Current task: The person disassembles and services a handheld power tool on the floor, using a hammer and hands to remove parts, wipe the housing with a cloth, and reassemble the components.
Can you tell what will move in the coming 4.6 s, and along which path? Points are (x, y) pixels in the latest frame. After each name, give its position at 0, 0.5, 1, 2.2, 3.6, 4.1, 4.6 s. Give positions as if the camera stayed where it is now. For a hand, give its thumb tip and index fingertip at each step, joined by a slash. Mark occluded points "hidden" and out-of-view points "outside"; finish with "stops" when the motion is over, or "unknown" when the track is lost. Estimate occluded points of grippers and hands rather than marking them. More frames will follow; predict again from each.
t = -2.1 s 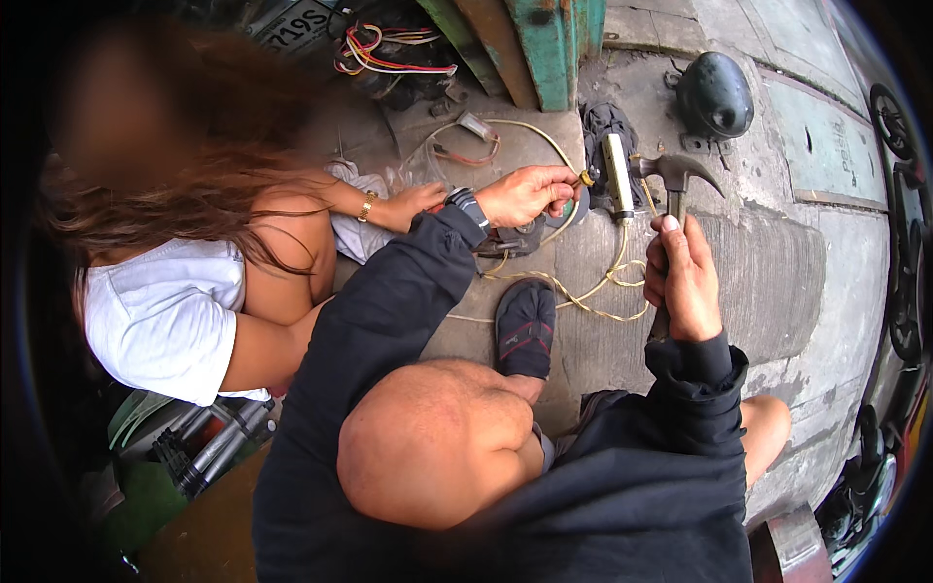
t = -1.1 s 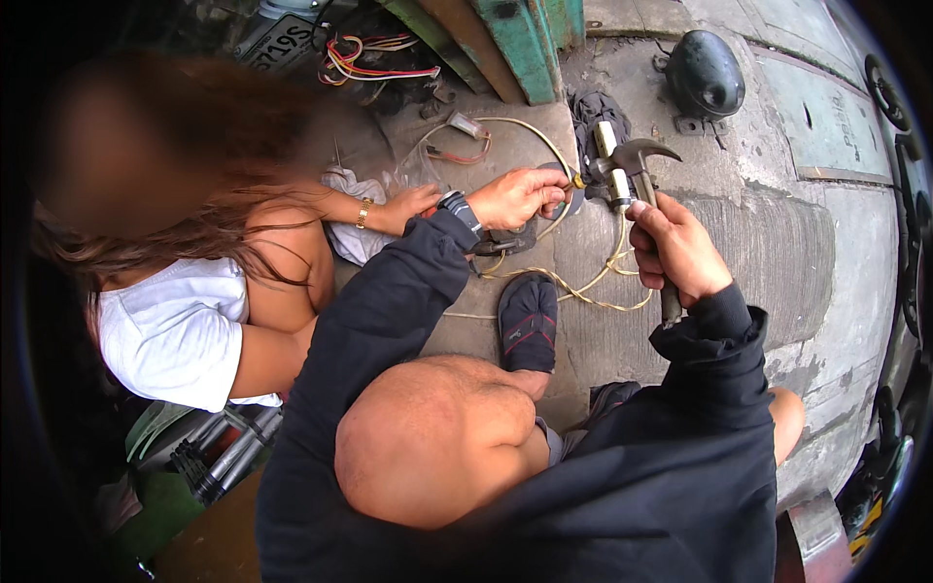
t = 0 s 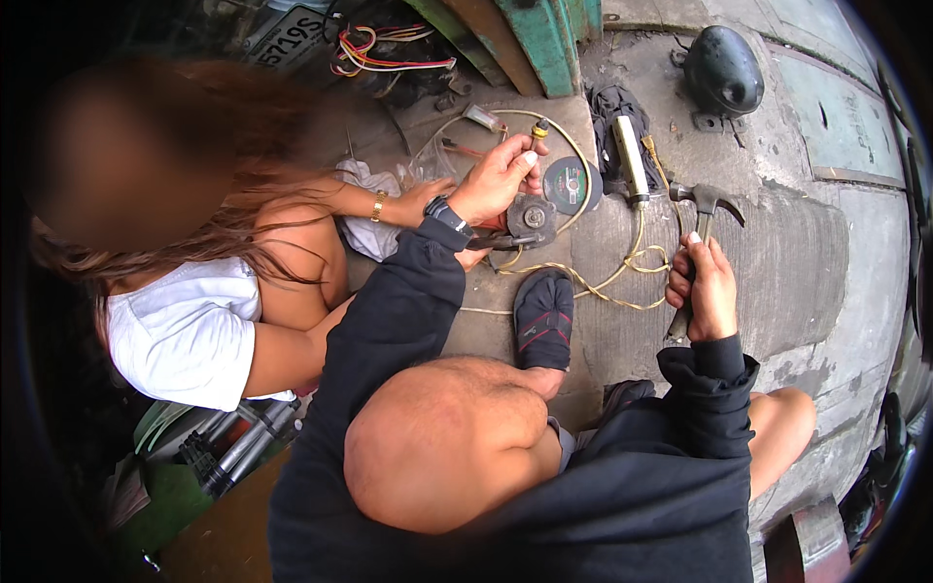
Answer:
claw hammer: (698, 242) (637, 257) (608, 293) (602, 294) (588, 290) stops
yellow and black screwdriver: (534, 149) (505, 187) (568, 283) hidden (474, 307) stops
orange angle grinder: (499, 217) (499, 217) (499, 217) (499, 217) (481, 208) stops
left hand: (533, 154)/(545, 156) (508, 209)/(502, 196) (562, 288)/(573, 277) (484, 300)/(480, 277) (520, 230)/(516, 191) (524, 221)/(515, 191) (523, 221)/(515, 190)
right hand: (693, 236)/(686, 245) (629, 271)/(640, 274) (615, 308)/(622, 292) (609, 301)/(615, 284) (536, 221)/(564, 202) (537, 220)/(562, 201) (565, 194)/(564, 187)

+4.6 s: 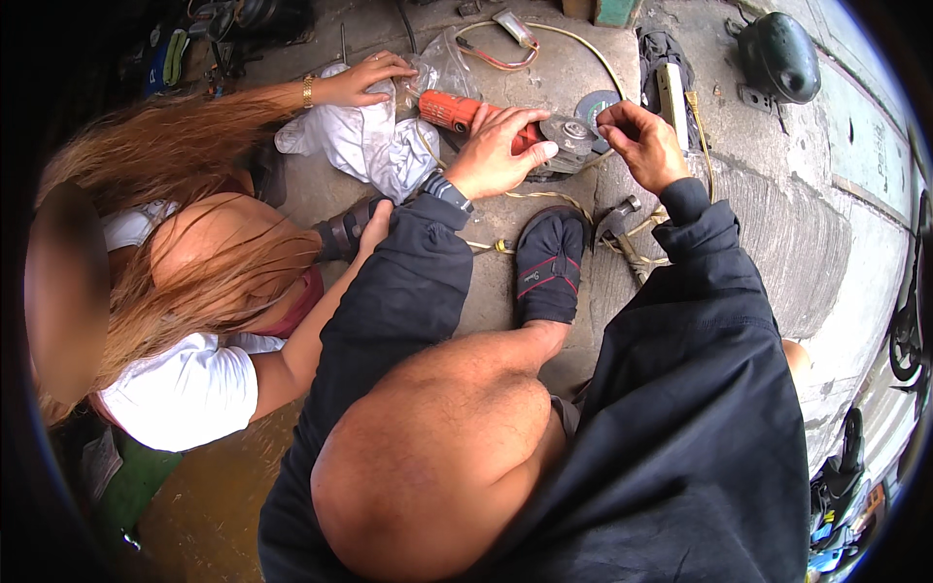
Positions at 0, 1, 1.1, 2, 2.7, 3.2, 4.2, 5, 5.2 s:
left hand: (553, 152)/(547, 115) (540, 134)/(540, 115) (548, 141)/(540, 114) (555, 148)/(542, 110) (544, 138)/(540, 113) (536, 128)/(533, 114) (560, 149)/(541, 111) (552, 140)/(539, 114) (566, 153)/(541, 117)
right hand: (606, 131)/(604, 123) (597, 136)/(600, 135) (596, 132)/(600, 130) (587, 124)/(585, 118) (588, 122)/(583, 116) (588, 122)/(581, 117) stops

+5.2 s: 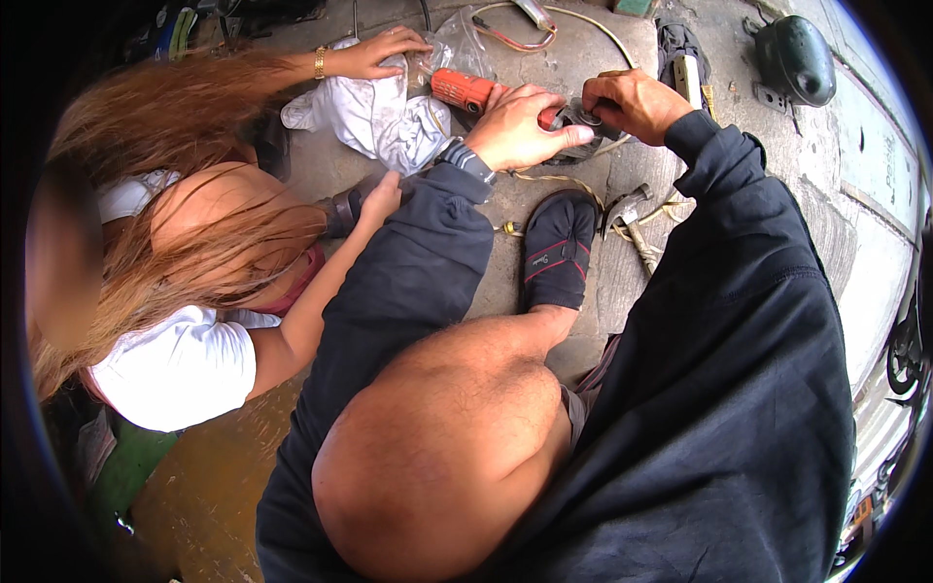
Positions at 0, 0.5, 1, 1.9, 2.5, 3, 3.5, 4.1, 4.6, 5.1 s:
left hand: (583, 137)/(558, 101) (575, 126)/(557, 101) (565, 116)/(558, 104) (574, 125)/(557, 101) (560, 118)/(556, 103) (559, 114)/(557, 102) (568, 125)/(553, 100) (560, 115)/(556, 98) stops

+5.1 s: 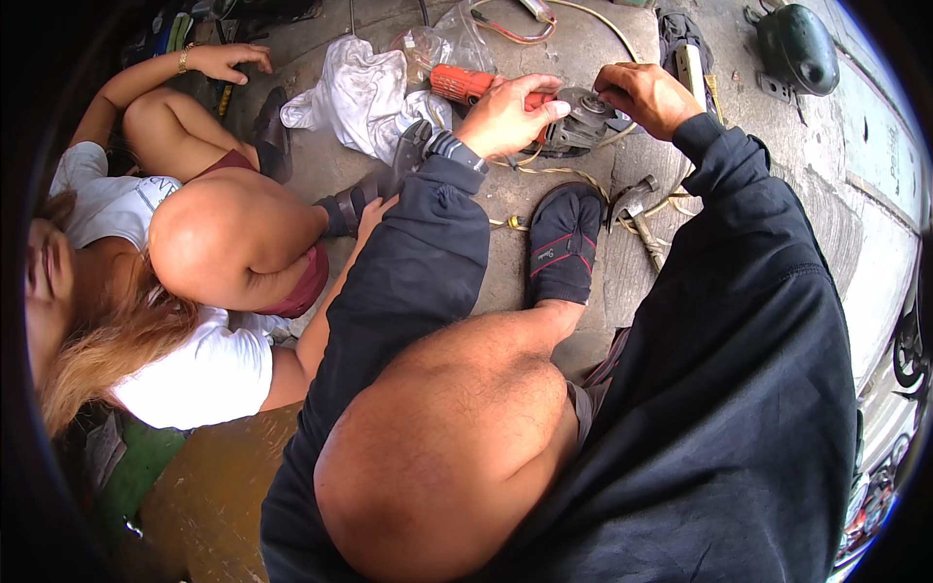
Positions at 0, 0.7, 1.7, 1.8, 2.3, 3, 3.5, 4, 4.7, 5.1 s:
orange angle grinder: (520, 101) (523, 100) (521, 100) (522, 100) (522, 102) (525, 99) (536, 90) (555, 106) (569, 148) (574, 166)
left hand: (567, 109)/(557, 86) (566, 105)/(561, 87) (563, 113)/(555, 88) (562, 111)/(555, 87) (565, 123)/(558, 101) (520, 128)/(532, 73) (534, 116)/(524, 61) (548, 140)/(534, 90) (566, 191)/(543, 115) (551, 211)/(563, 129)
right hand: (606, 95)/(606, 86) (609, 95)/(609, 88) (613, 96)/(602, 89) (619, 95)/(607, 88) (641, 109)/(652, 111) (613, 115)/(607, 100) (626, 88)/(625, 74) (632, 113)/(638, 101) (672, 110)/(617, 107) (644, 121)/(595, 105)

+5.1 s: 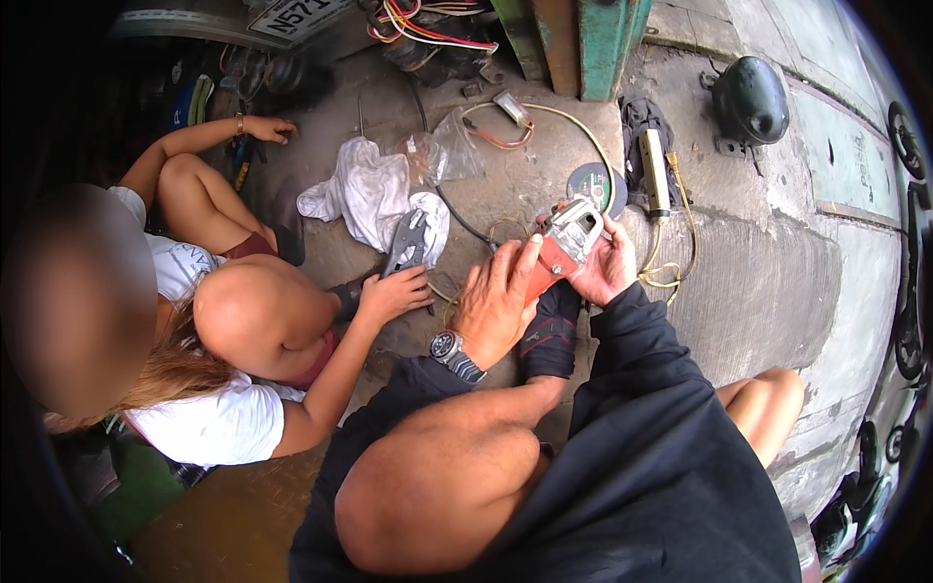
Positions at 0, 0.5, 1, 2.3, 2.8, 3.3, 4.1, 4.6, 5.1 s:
orange angle grinder: (550, 262) (524, 269) (517, 273) (511, 268) (514, 268) (518, 266) (480, 244) (488, 250) (500, 252)
left hand: (532, 303)/(536, 236) (516, 307)/(520, 239) (506, 310)/(519, 244) (500, 309)/(506, 246) (504, 306)/(512, 242) (500, 303)/(510, 241) (474, 294)/(471, 221) (474, 292)/(479, 228) (490, 292)/(490, 230)
right hand: (608, 213)/(565, 203) (583, 222)/(543, 213) (579, 210)/(538, 214) (577, 213)/(535, 212) (575, 211)/(540, 208) (576, 207)/(538, 204) (545, 189)/(506, 178) (550, 183)/(513, 181) (556, 185)/(521, 189)

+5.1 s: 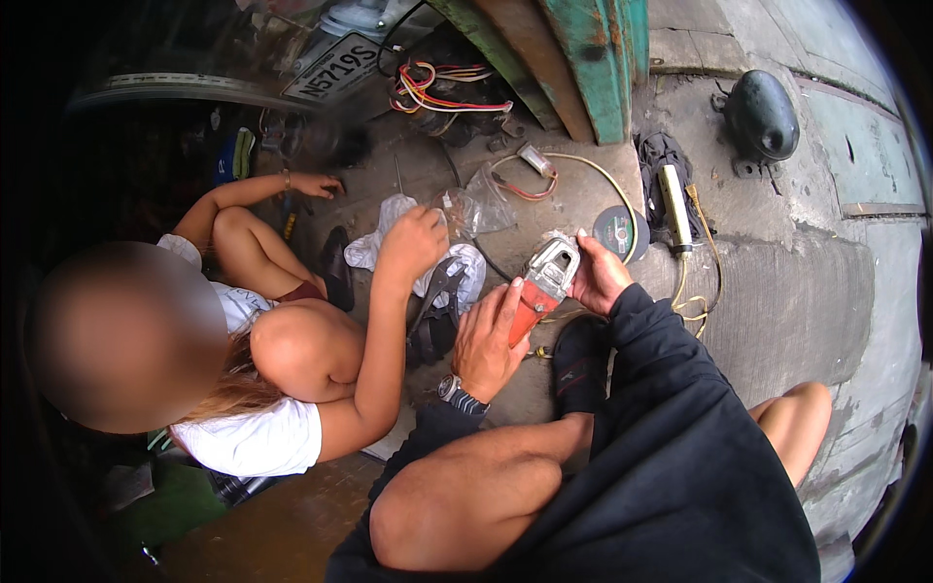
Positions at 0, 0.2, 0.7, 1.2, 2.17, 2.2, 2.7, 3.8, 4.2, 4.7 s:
yellow and black screwdriver: (532, 351) (532, 351) (532, 351) (532, 351) (532, 351) (532, 351) (529, 358) (566, 256) (553, 237) (510, 214)
orange angle grinder: (534, 297) (549, 296) (555, 268) (550, 282) (499, 320) (499, 320) (499, 320) (499, 320) (531, 286) (520, 273)
left hand: (522, 335)/(517, 279) (537, 331)/(529, 277) (548, 337)/(527, 300) (550, 352)/(534, 329) (517, 492)/(507, 492) (519, 487)/(509, 489) (536, 392)/(531, 385) (565, 257)/(567, 244) (559, 246)/(559, 234) (523, 219)/(527, 214)
right hand: (581, 231)/(548, 237) (606, 230)/(582, 242) (651, 296)/(645, 296) (641, 327)/(643, 320) (624, 316)/(626, 307) (628, 317)/(630, 308) (630, 314)/(631, 306) (634, 324)/(635, 316) (598, 246)/(604, 241) (587, 228)/(588, 234)

